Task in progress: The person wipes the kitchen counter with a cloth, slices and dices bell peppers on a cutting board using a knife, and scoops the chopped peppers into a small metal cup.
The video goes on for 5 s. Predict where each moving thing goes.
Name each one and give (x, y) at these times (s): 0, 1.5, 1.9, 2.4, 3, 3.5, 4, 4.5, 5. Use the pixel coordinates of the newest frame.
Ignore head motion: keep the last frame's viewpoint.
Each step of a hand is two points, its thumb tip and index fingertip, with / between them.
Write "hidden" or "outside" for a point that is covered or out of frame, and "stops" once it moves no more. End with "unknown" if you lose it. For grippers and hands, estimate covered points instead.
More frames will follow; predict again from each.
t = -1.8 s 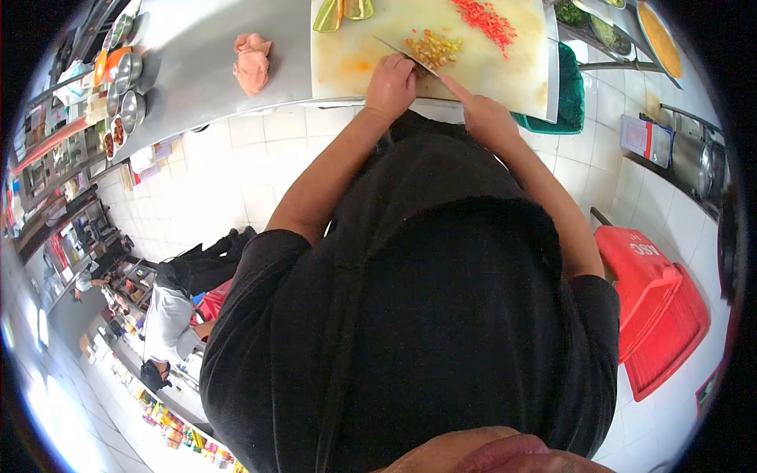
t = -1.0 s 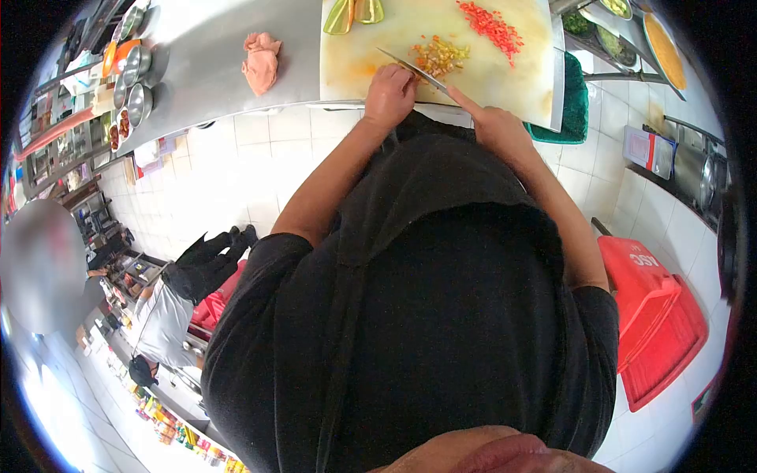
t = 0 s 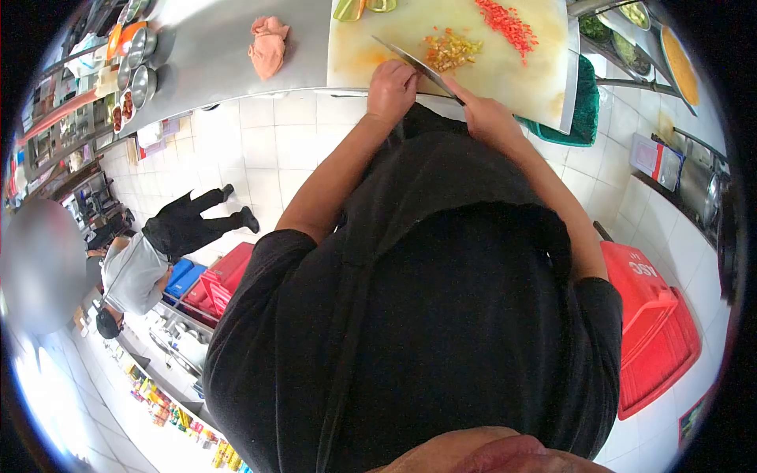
black-handled chef's knife: (426, 71) (522, 40) (528, 49) (549, 76) (564, 100) (514, 75) (485, 77) (471, 80) (462, 56)
yellow-orange bell pepper wedge: hidden outside outside outside outside outside outside (433, 40) (445, 39)
pile of diced bell peppers: (452, 50) (504, 33) (511, 27) (504, 27) stops
left hand: (415, 76)/(415, 73) (390, 69)/(385, 58) (466, 74)/(475, 46) (514, 77)/(541, 55) (473, 11)/outside outside outside (417, 48)/(430, 43) (425, 42)/(435, 42)
right hand: (470, 109)/(444, 75) (545, 80)/(536, 42) (549, 94)/(572, 49) (574, 118)/(594, 72) (570, 147)/(570, 132) (527, 109)/(527, 105) (497, 133)/(498, 119) (482, 133)/(494, 96) (486, 116)/(482, 75)

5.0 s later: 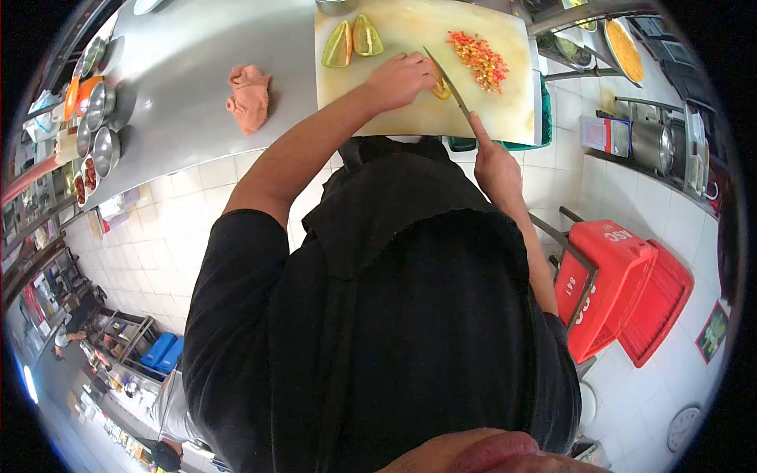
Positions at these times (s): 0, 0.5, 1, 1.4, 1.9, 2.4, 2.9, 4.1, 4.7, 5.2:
black-handled chef's knife: (457, 97) (455, 92) (459, 96) (454, 89) (449, 92) (448, 95) (438, 85) (434, 88) (433, 89) (427, 94)
left hand: (418, 85)/(426, 84) (423, 83)/(439, 82) (419, 85)/(435, 83) (419, 85)/(432, 84) (415, 88)/(430, 86) (413, 88)/(430, 85) (409, 90)/(425, 86) stops
right hand: (483, 151)/(477, 114) (479, 141)/(469, 104) (490, 148)/(473, 106) (487, 141)/(471, 101) (478, 144)/(463, 104) (477, 146)/(463, 104) (472, 138)/(453, 97) (468, 135)/(450, 93) (462, 135)/(450, 95) (458, 144)/(442, 104)

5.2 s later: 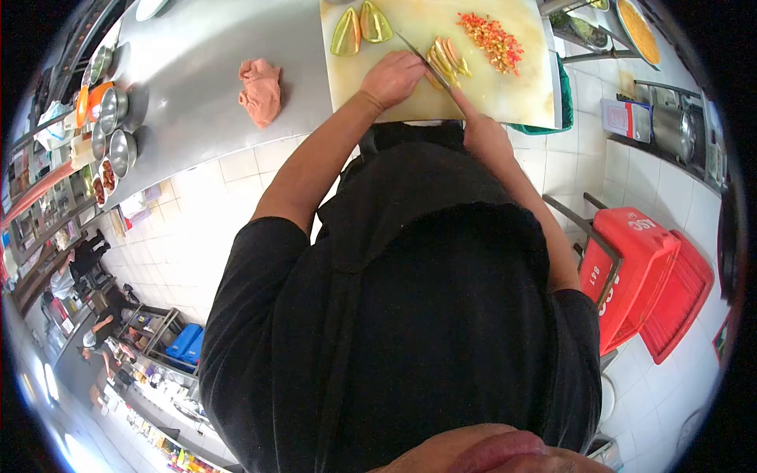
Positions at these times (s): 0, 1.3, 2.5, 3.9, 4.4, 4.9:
black-handled chef's knife: (440, 78) (486, 89) (498, 86) (517, 77) (531, 86) (503, 81)
yellow-orange bell pepper wedge: (445, 63) (441, 63) (468, 70) (474, 68) (474, 71) (459, 72)
left hand: (418, 79)/(426, 73) (446, 71)/(439, 53) (464, 70)/(465, 66) (478, 89)/(478, 73) (464, 66)/(465, 62) (446, 73)/(440, 70)
right hand: (475, 128)/(457, 87) (503, 139)/(502, 99) (531, 135)/(511, 93) (535, 119)/(533, 85) (540, 128)/(543, 97) (525, 123)/(519, 91)

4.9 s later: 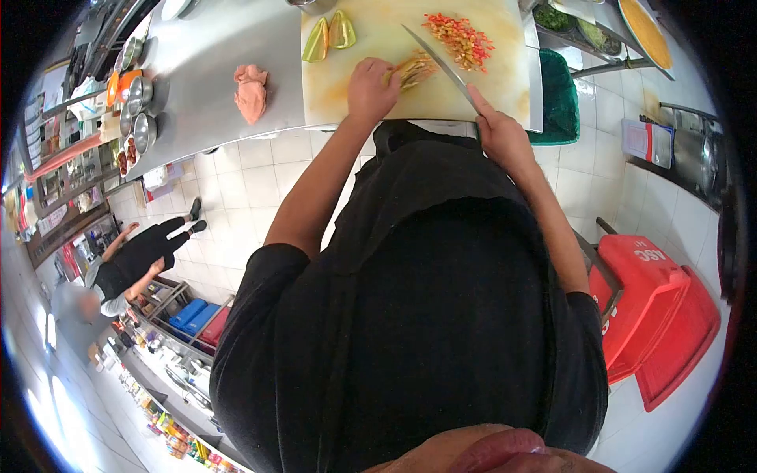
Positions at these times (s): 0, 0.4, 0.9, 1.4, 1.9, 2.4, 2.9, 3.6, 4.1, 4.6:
black-handled chef's knife: (453, 76) (443, 80) (438, 80) (427, 73) (434, 85) (429, 85) (427, 87) (423, 94) (412, 88) (416, 70)
left hand: (396, 73)/(391, 70) (406, 66)/(405, 65) (407, 65)/(406, 65) (406, 68)/(404, 66) (405, 67)/(402, 64) (403, 70)/(399, 66) (401, 72)/(400, 68) (393, 74)/(393, 71) (393, 76)/(392, 73) (389, 80)/(383, 72)
right hand: (480, 119)/(471, 85) (481, 123)/(459, 88) (476, 124)/(449, 86) (468, 114)/(442, 75) (471, 130)/(447, 87) (470, 132)/(444, 87) (462, 132)/(438, 90) (460, 141)/(435, 96) (446, 132)/(426, 92) (450, 116)/(431, 73)

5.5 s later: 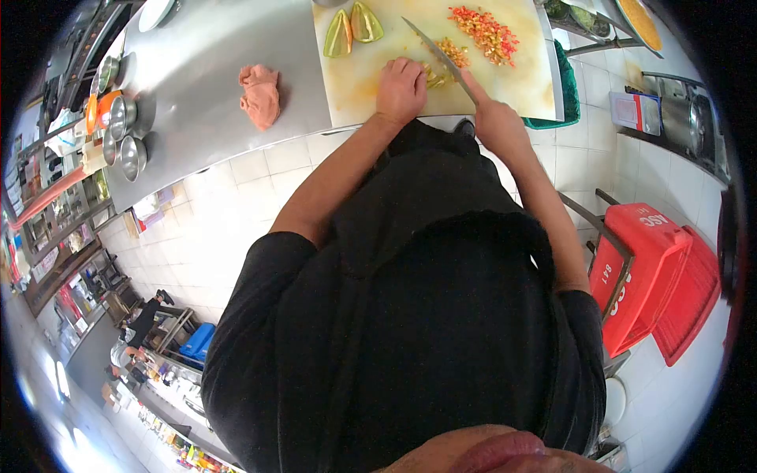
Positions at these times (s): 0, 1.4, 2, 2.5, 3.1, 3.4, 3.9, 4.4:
black-handled chef's knife: (451, 66) (433, 81) (431, 83) (427, 90) (421, 88) (421, 89) (483, 62) (523, 73)
left hand: (422, 76)/(420, 72) (421, 81)/(420, 76) (414, 80)/(413, 77) (403, 90)/(403, 84) (394, 90)/(394, 87) (385, 90)/(386, 87) (342, 95)/(339, 85) (344, 87)/(337, 68)
right hand: (484, 113)/(466, 71) (474, 128)/(455, 89) (473, 127)/(449, 88) (467, 132)/(445, 95) (463, 131)/(439, 92) (460, 130)/(440, 93) (505, 92)/(493, 59) (518, 92)/(527, 63)

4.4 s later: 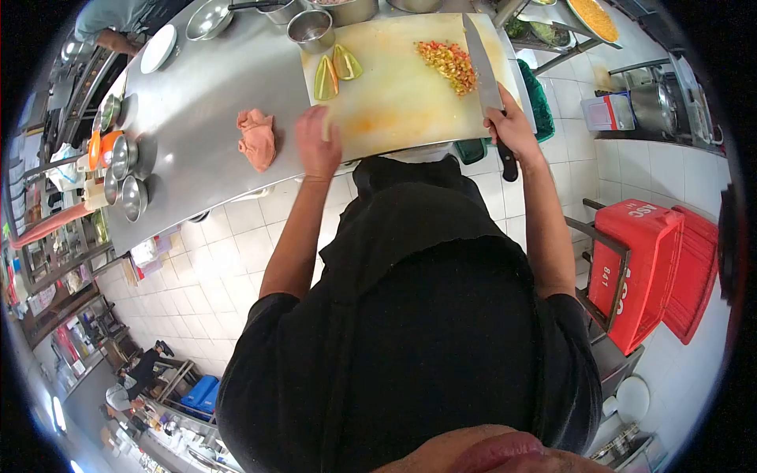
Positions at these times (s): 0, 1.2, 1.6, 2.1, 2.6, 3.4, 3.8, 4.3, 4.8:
black-handled chef's knife: (490, 92) (505, 93) (522, 97) (515, 83) (491, 87) (481, 65) (491, 87) (509, 100) (486, 83)
small metal cup: (311, 31) (311, 31) (311, 31) (311, 31) (315, 32) (353, 113) (379, 105) (396, 106) (396, 106)
pile of diced bell peppers: (448, 64) (448, 64) (452, 60) (452, 65) (452, 65) (448, 74) (452, 86) stops
left hand: (334, 125)/(327, 107) (507, 133)/(520, 105) (477, 90)/(480, 64) (332, 29)/(322, 22) (298, 39)/(290, 43) (331, 125)/(328, 127) (356, 111)/(353, 116) (437, 102)/(425, 97) (417, 99)/(405, 91)
right hand: (488, 110)/(493, 82) (532, 130)/(533, 95) (567, 146)/(564, 111) (540, 127)/(538, 107) (516, 122)/(511, 106) (517, 82)/(501, 67) (524, 105)/(509, 90) (538, 120)/(525, 107) (520, 96)/(502, 84)

